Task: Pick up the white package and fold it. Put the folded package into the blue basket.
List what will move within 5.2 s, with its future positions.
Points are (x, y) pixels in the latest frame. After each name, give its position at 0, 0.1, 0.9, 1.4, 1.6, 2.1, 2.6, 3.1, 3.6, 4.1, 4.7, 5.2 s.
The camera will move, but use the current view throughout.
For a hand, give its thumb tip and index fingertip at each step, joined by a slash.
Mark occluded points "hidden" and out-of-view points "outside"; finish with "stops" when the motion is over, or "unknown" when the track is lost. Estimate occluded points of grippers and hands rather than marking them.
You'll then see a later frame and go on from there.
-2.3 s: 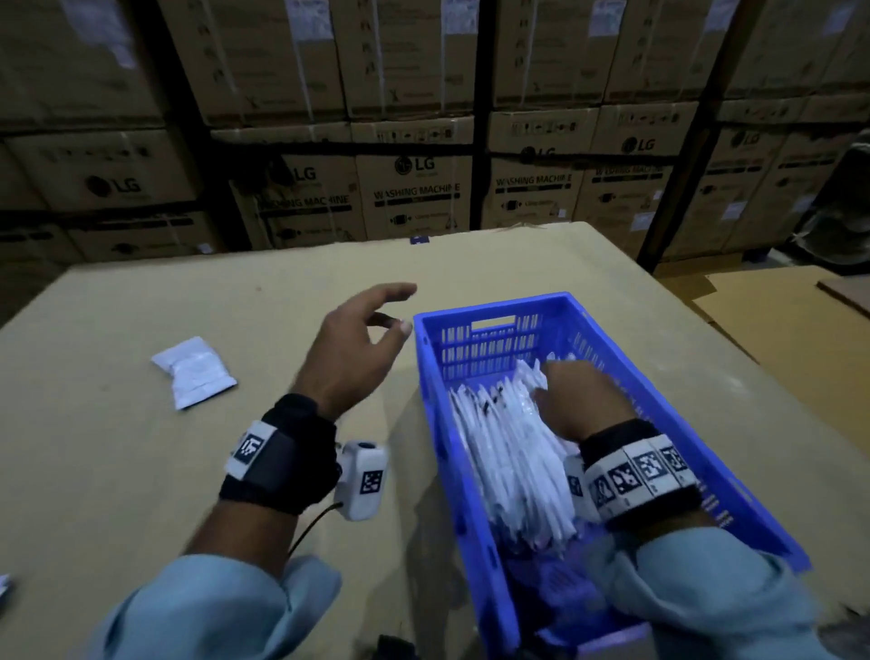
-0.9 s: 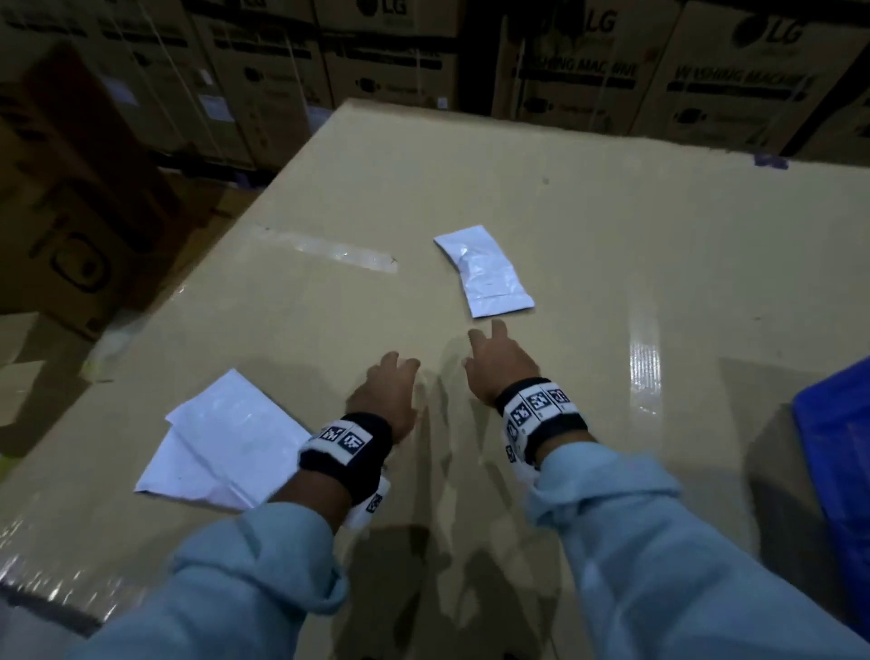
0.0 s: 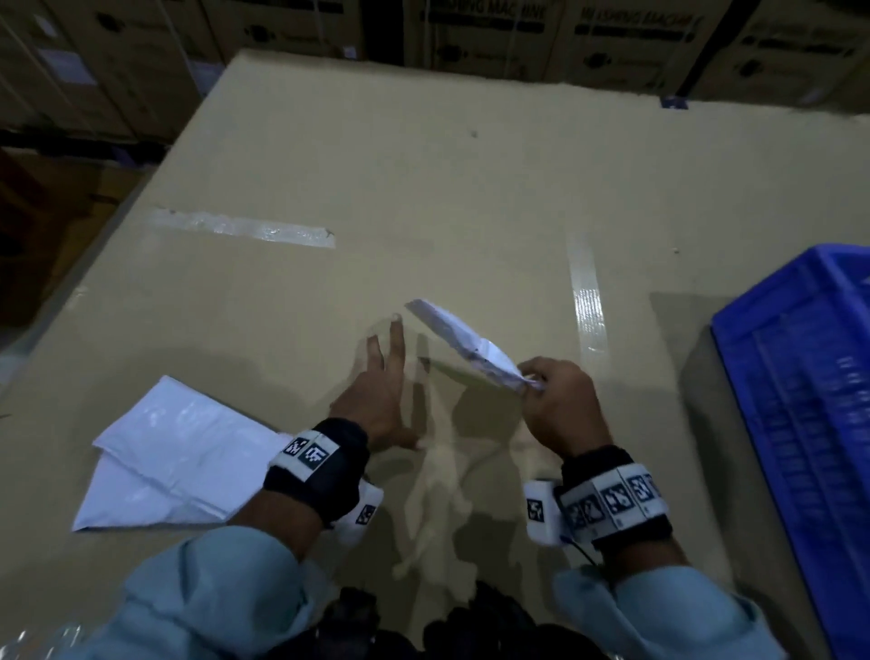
white plastic package: (470, 344) (477, 369) (497, 487) (495, 486) (494, 484) (493, 492) (491, 487) (492, 490) (569, 442) outside outside outside
left hand: (427, 447)/(392, 322) (456, 461)/(395, 335) (483, 526)/(482, 472) (481, 525)/(475, 471) (480, 522)/(475, 469) (485, 522)/(464, 459) (461, 528)/(470, 461) (473, 504)/(464, 436) (560, 428)/(563, 422) outside outside outside
right hand: (526, 385)/(518, 381) (539, 409)/(540, 422) (511, 535)/(518, 474) (509, 530)/(517, 471) (508, 530)/(516, 470) (523, 522)/(549, 466) (510, 533)/(514, 479) (514, 530)/(543, 459) (611, 510)/(637, 516) outside outside outside

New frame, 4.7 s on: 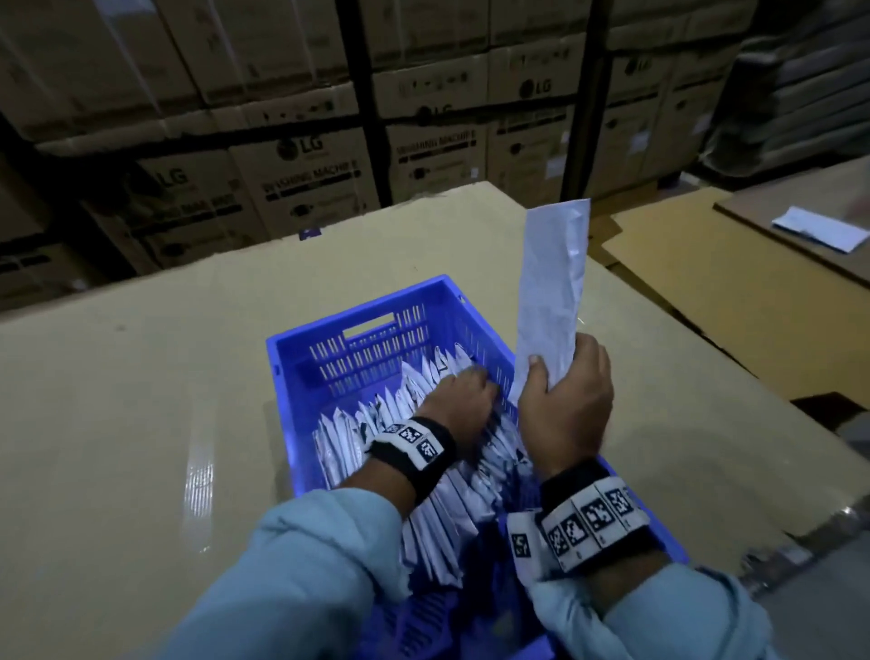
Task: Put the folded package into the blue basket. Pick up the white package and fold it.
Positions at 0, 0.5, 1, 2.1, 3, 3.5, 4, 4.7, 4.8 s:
white plastic package: (551, 299) (455, 348) (450, 378) (459, 410) hidden hidden hidden hidden hidden
left hand: (473, 430)/(480, 398) (468, 434)/(482, 410) (453, 441)/(467, 415) (439, 416)/(448, 380) (324, 387)/(337, 355) outside outside outside outside
right hand: (540, 362)/(562, 346) (503, 397)/(498, 375) (490, 420)/(479, 401) (464, 445)/(477, 401) (464, 425)/(470, 417) (109, 565)/(154, 537) outside outside outside

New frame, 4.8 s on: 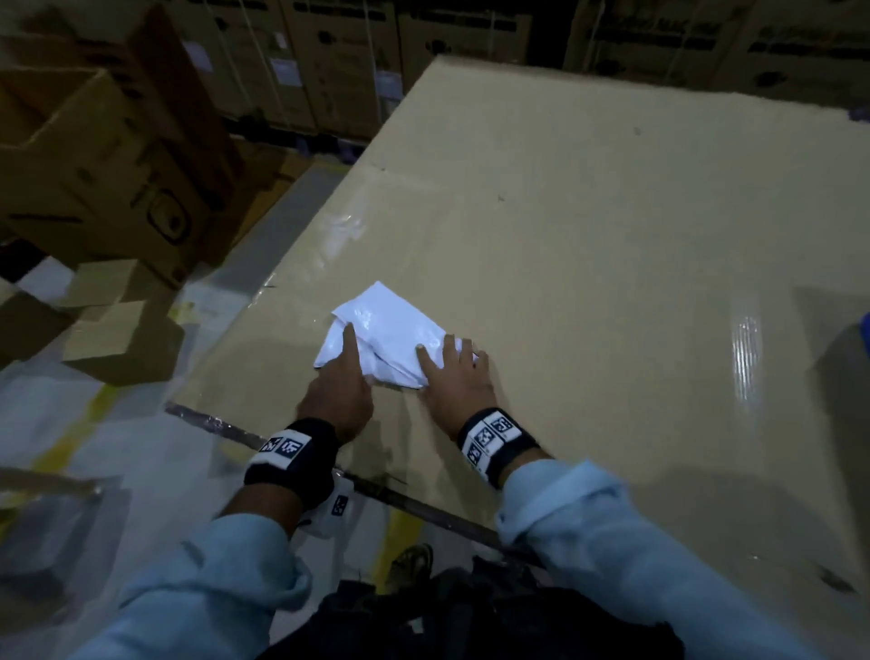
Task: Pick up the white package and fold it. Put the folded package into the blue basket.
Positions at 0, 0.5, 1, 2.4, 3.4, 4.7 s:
white plastic package: (400, 331) (495, 368) (574, 425) (578, 426) (583, 429) outside
white plastic package: (357, 352) (395, 354) stops
left hand: (362, 387)/(352, 319) (382, 377)/(381, 327) (553, 441)/(559, 414) (558, 425)/(555, 391) (557, 425)/(546, 381) outside
right hand: (434, 394)/(425, 356) (556, 455)/(533, 410) (654, 499)/(648, 457) (569, 452)/(589, 415) (587, 461)/(611, 426) outside

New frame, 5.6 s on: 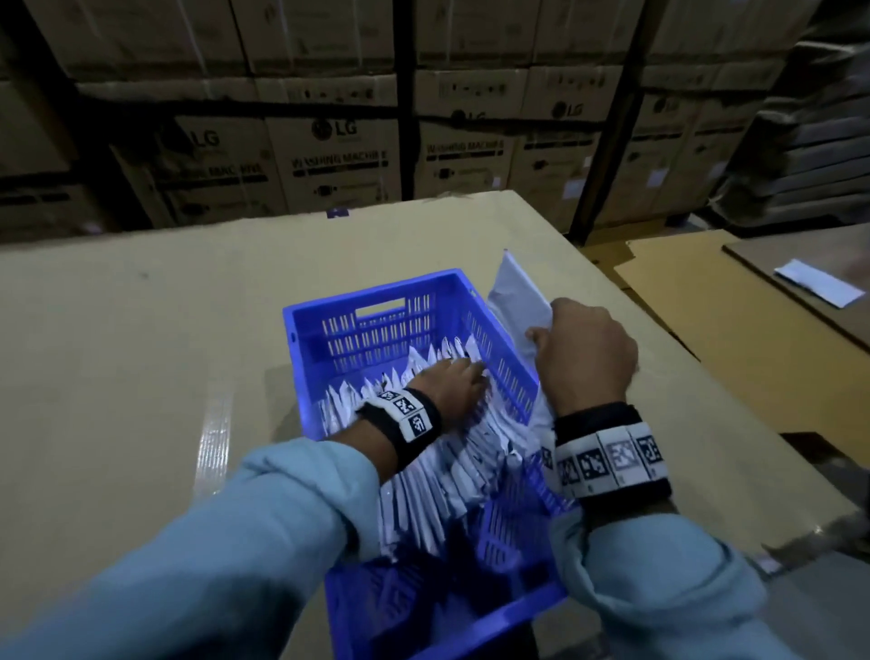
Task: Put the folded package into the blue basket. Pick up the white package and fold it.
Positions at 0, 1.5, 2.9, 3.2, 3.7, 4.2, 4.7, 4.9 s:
white plastic package: (521, 310) (470, 378) (473, 401) (477, 402) hidden hidden hidden hidden
left hand: (466, 397)/(470, 382) (444, 413)/(473, 377) (453, 432)/(476, 364) (455, 422)/(475, 360) (446, 391)/(478, 338) (263, 393)/(257, 331) outside outside
right hand: (536, 323)/(555, 330) (496, 405)/(487, 369) (490, 417)/(483, 373) (500, 419)/(493, 393) (489, 420)/(489, 413) (278, 456)/(288, 437) outside outside

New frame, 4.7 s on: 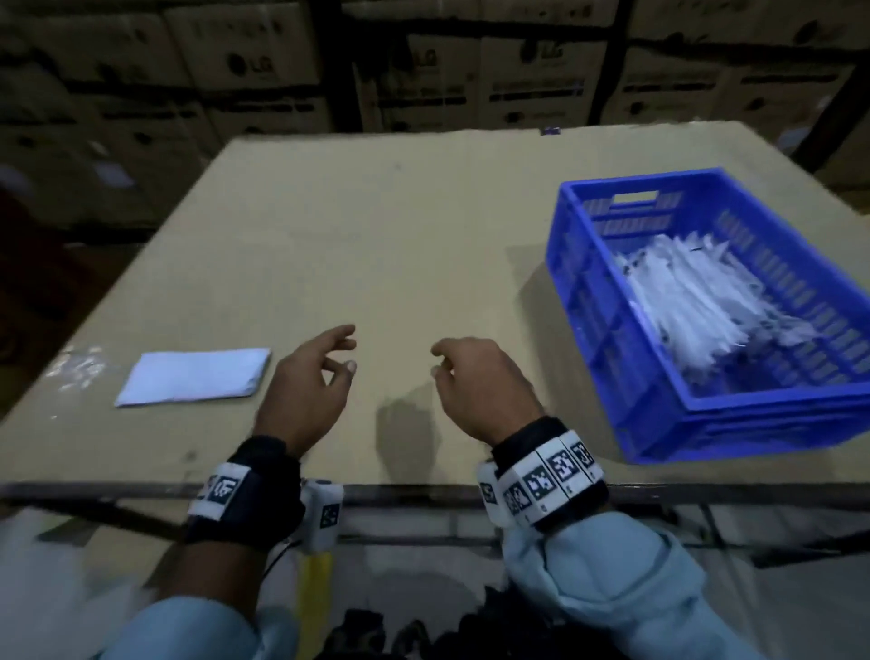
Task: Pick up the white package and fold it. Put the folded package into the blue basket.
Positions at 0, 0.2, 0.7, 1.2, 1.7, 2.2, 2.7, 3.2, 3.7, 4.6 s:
white plastic package: (194, 376) (194, 376) (194, 376) (198, 375) (208, 383) (224, 385) (212, 385) (239, 384) (342, 318) (830, 143)
left hand: (350, 365)/(354, 327) (282, 400)/(282, 364) (196, 431)/(186, 398) (175, 402)/(180, 361) (187, 382)/(211, 363) (202, 387)/(196, 361) (190, 384)/(181, 358) (211, 369)/(201, 344) (323, 301)/(326, 285) (693, 227)/(691, 185)
right hand: (437, 366)/(435, 354) (388, 384)/(385, 372) (263, 394)/(262, 387) (215, 400)/(220, 366) (217, 401)/(244, 370) (246, 395)/(276, 361) (211, 394)/(242, 362) (247, 414)/(269, 374) (382, 364)/(378, 352) (827, 213)/(859, 217)

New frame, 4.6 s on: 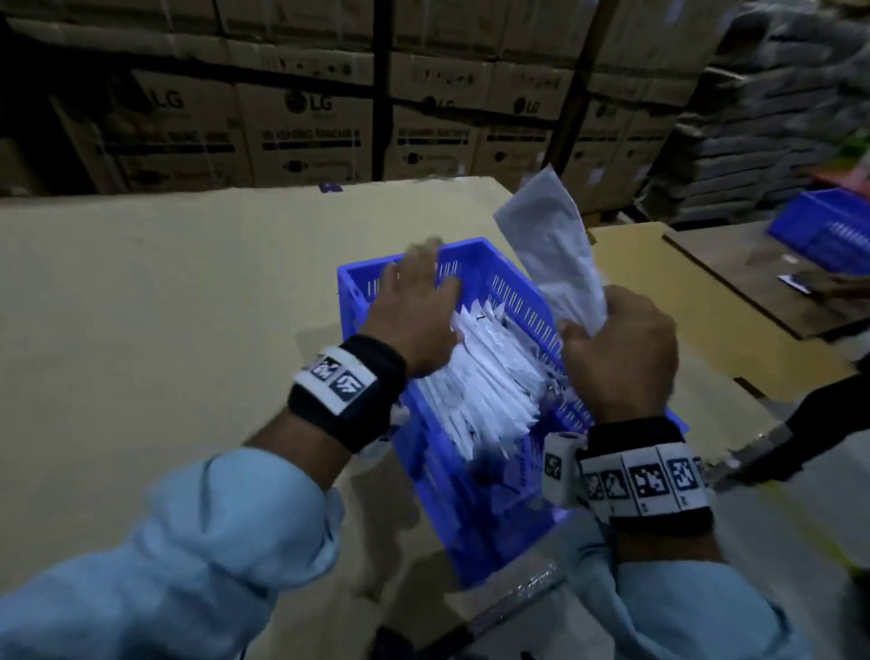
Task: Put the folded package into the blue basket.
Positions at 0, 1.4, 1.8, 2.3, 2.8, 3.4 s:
white plastic package: (555, 252) (513, 314) (513, 317) hidden hidden hidden
left hand: (465, 331)/(453, 285) (497, 358)/(521, 343) (501, 358)/(512, 314) (500, 352)/(511, 330) (516, 358)/(520, 331) (437, 305)/(442, 276)
right hand: (568, 320)/(593, 326) (539, 351)/(532, 357) (539, 371)/(541, 353) (552, 365)/(548, 367) (546, 364)/(540, 371) (539, 374)/(550, 368)

